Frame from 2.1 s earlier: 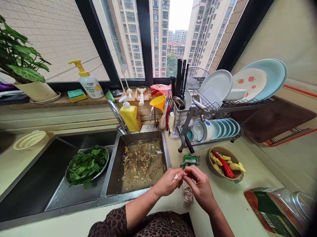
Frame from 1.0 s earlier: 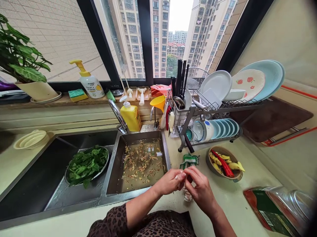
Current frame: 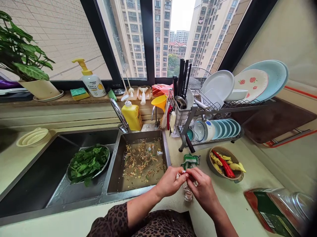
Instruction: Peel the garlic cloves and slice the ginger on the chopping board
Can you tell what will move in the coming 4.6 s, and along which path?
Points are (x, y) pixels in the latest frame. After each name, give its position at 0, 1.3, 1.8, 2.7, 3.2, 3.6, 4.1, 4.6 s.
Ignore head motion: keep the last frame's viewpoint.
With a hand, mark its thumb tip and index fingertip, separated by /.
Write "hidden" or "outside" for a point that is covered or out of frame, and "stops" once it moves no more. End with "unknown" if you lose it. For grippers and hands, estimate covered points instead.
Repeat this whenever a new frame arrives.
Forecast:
slim garlic clove: (184, 172) (185, 174) (189, 178) (184, 172) (175, 161) (155, 163) hidden hidden
small garlic clove: hidden hidden hidden hidden hidden (143, 167) (157, 164) (193, 166)
left hand: (188, 174)/(184, 182) (184, 179)/(186, 187) (179, 172)/(178, 180) (184, 171)/(179, 179) (170, 174)/(169, 181) (143, 156)/(145, 156) (153, 154)/(156, 156) (158, 157)/(158, 160)
right hand: (186, 177)/(183, 175) (186, 176)/(183, 171) (191, 178)/(187, 169) (185, 176)/(184, 172) (176, 163)/(178, 159) (161, 161)/(161, 158) (155, 167)/(155, 161) (195, 166)/(193, 165)

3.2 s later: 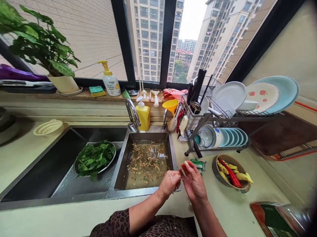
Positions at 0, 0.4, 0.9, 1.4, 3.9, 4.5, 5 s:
slim garlic clove: (186, 163) (165, 164) hidden hidden hidden hidden hidden
small garlic clove: hidden (152, 166) (166, 165) (202, 171) (91, 187) (161, 182) (204, 179)
left hand: (180, 176)/(178, 183) (153, 156)/(154, 156) (163, 154)/(166, 157) (167, 158)/(167, 161) outside (198, 190)/(194, 199) (199, 167)/(198, 174)
right hand: (187, 166)/(188, 162) (171, 162)/(171, 159) (165, 168)/(164, 162) (203, 171)/(201, 170) (87, 187)/(94, 185) (197, 199)/(194, 197) (213, 176)/(208, 177)

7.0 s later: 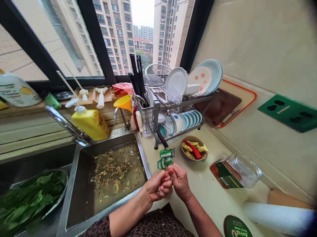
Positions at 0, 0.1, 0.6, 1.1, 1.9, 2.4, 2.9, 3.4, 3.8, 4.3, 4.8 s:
small garlic clove: (169, 172) (167, 172) (179, 165) (171, 169) (170, 167) (169, 166) (171, 166) (169, 167) (169, 166) (173, 165) (172, 165)
left hand: (170, 174)/(164, 179) (171, 174)/(164, 179) (172, 180)/(172, 186) (171, 172)/(170, 178) (170, 168)/(166, 175) (170, 168)/(167, 177) (169, 168)/(172, 174) (169, 167)/(167, 173) (168, 165)/(166, 172) (170, 168)/(166, 176) (174, 169)/(171, 176)
right hand: (170, 169)/(166, 175) (170, 168)/(167, 174) (181, 163)/(178, 160) (173, 171)/(170, 168) (171, 170)/(167, 167) (169, 168)/(170, 163) (173, 167)/(170, 164) (170, 169)/(166, 166) (171, 167)/(168, 163) (175, 165)/(173, 161) (173, 165)/(173, 162)

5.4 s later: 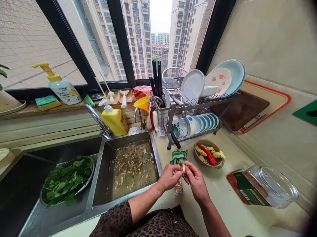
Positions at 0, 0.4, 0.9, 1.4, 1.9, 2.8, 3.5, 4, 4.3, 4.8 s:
partial garlic bulb: (178, 188) (178, 188) (178, 188) (178, 188) (178, 188) (178, 188) (178, 188) (178, 186) (182, 174) (189, 177)
small garlic clove: (184, 169) (189, 171) (196, 164) (193, 164) (184, 165) (212, 175) (279, 183) hidden hidden hidden
left hand: (181, 171)/(185, 178) (176, 168)/(176, 174) (184, 169)/(178, 174) (191, 175)/(195, 173) (185, 164)/(183, 166) (192, 170)/(189, 172) (178, 159)/(174, 166) (177, 183)/(177, 181) (182, 174)/(180, 178) (188, 172)/(184, 179)
right hand: (186, 167)/(183, 162) (191, 170)/(187, 166) (198, 164)/(198, 161) (196, 164)/(195, 161) (193, 170)/(192, 167) (217, 176)/(216, 173) (277, 179)/(278, 186) (185, 186)/(184, 182) (186, 176)/(184, 172) (192, 172)/(188, 179)

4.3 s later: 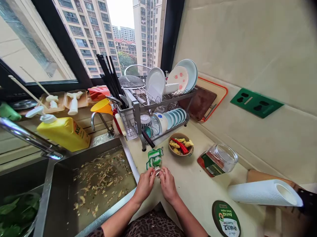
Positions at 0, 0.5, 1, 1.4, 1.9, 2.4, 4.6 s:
partial garlic bulb: (158, 172) (163, 173) (166, 170) (165, 172) (164, 174) hidden hidden
left hand: (157, 171)/(156, 176) (161, 168)/(159, 176) (160, 165)/(157, 168) (165, 166)/(164, 176) (163, 165)/(161, 173) (161, 166)/(159, 173) (155, 160)/(156, 167)
right hand: (161, 172)/(159, 169) (165, 167)/(162, 174) (170, 164)/(169, 169) (164, 168)/(163, 174) (165, 165)/(164, 172) (163, 166)/(161, 173) (155, 177)/(152, 174)

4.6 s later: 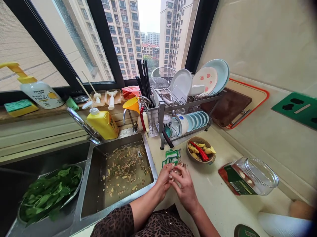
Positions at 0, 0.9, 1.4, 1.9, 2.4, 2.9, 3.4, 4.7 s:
plump garlic clove: (172, 176) (183, 171) (189, 168) (188, 171) (185, 173) (185, 171) (182, 172) (193, 168)
left hand: (174, 161)/(174, 168) (184, 174)/(180, 173) (184, 177)/(180, 176) (186, 171)/(186, 182) (184, 173)/(182, 181) (185, 173)/(183, 181) (184, 172)/(185, 180) (180, 168)/(182, 174)
right hand: (173, 178)/(171, 174) (185, 174)/(183, 168) (191, 170)/(191, 163) (188, 172)/(187, 169) (186, 173)/(182, 173) (187, 172)/(183, 170) (185, 173)/(181, 169) (196, 169)/(194, 165)

